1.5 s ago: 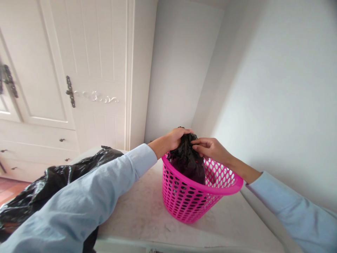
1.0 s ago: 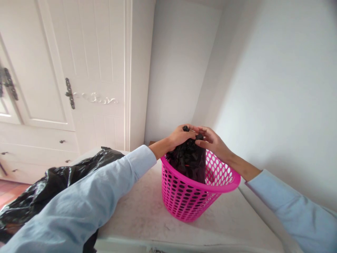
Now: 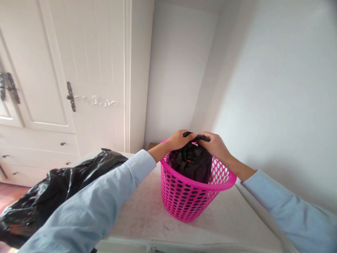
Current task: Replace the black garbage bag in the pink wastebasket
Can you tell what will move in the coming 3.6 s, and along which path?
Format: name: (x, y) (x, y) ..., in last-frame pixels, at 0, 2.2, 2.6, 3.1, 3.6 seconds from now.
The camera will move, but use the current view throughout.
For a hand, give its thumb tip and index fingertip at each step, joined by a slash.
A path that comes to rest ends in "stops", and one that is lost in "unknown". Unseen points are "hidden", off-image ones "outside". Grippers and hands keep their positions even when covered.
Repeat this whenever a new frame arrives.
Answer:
black garbage bag: (192, 162) (188, 152) (188, 161) (192, 164) (192, 161)
left hand: (197, 134)/(191, 142) (157, 118)/(168, 123) (185, 125)/(184, 132) (195, 147)/(194, 128) (191, 137)/(188, 126)
right hand: (198, 140)/(194, 139) (229, 139)/(233, 136) (217, 133)/(220, 129) (197, 144)/(189, 133) (201, 139)/(198, 139)

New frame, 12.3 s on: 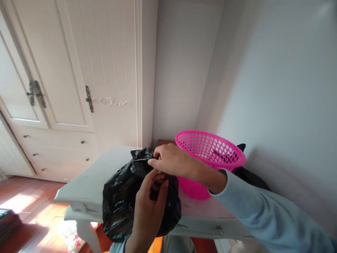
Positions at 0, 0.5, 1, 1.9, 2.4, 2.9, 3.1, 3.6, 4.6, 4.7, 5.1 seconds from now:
black garbage bag: (134, 195) (137, 199) (174, 160) (221, 112) (199, 138) (210, 139) (213, 142) (217, 151) (205, 157) (206, 158) (210, 157)
pink perforated wastebasket: (205, 160) (205, 160) (205, 160) (205, 160) (205, 160) (205, 160) (205, 160) (205, 160) (205, 160) (205, 160) (219, 195)
left hand: (164, 181)/(160, 170) (166, 202)/(157, 174) (126, 220)/(113, 199) (177, 223)/(169, 200) (176, 215)/(170, 196) (172, 149)/(178, 149) (181, 143)/(190, 146) (200, 147)/(191, 161) (163, 179)/(160, 181) (181, 181)/(182, 180) (214, 176)/(213, 161)
right hand: (150, 162)/(155, 161) (154, 154)/(156, 156) unknown

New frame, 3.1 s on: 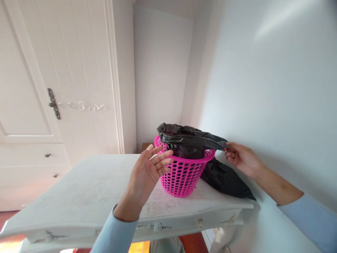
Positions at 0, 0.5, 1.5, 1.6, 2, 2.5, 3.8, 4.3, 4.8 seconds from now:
black garbage bag: (189, 142) (188, 150) (183, 156) (184, 157) (185, 156) (185, 168) (169, 174) (162, 164) (153, 168)
pink perforated wastebasket: (182, 172) (182, 172) (182, 172) (182, 172) (188, 190) (176, 164) (153, 200) (158, 171) (149, 190)
left hand: (153, 146)/(163, 149) (171, 148)/(164, 162) (139, 184)/(136, 188) (155, 183)/(156, 182) (187, 173)/(186, 159) (166, 195)/(176, 195) (117, 167)/(134, 152) (186, 190)/(179, 190) (118, 164)/(128, 163)
right hand: (225, 146)/(227, 145) (228, 167)/(228, 170) (216, 177)/(217, 179) (221, 171)/(221, 172) (215, 154)/(213, 154) (216, 171)/(212, 171) (195, 158)/(193, 160) unknown

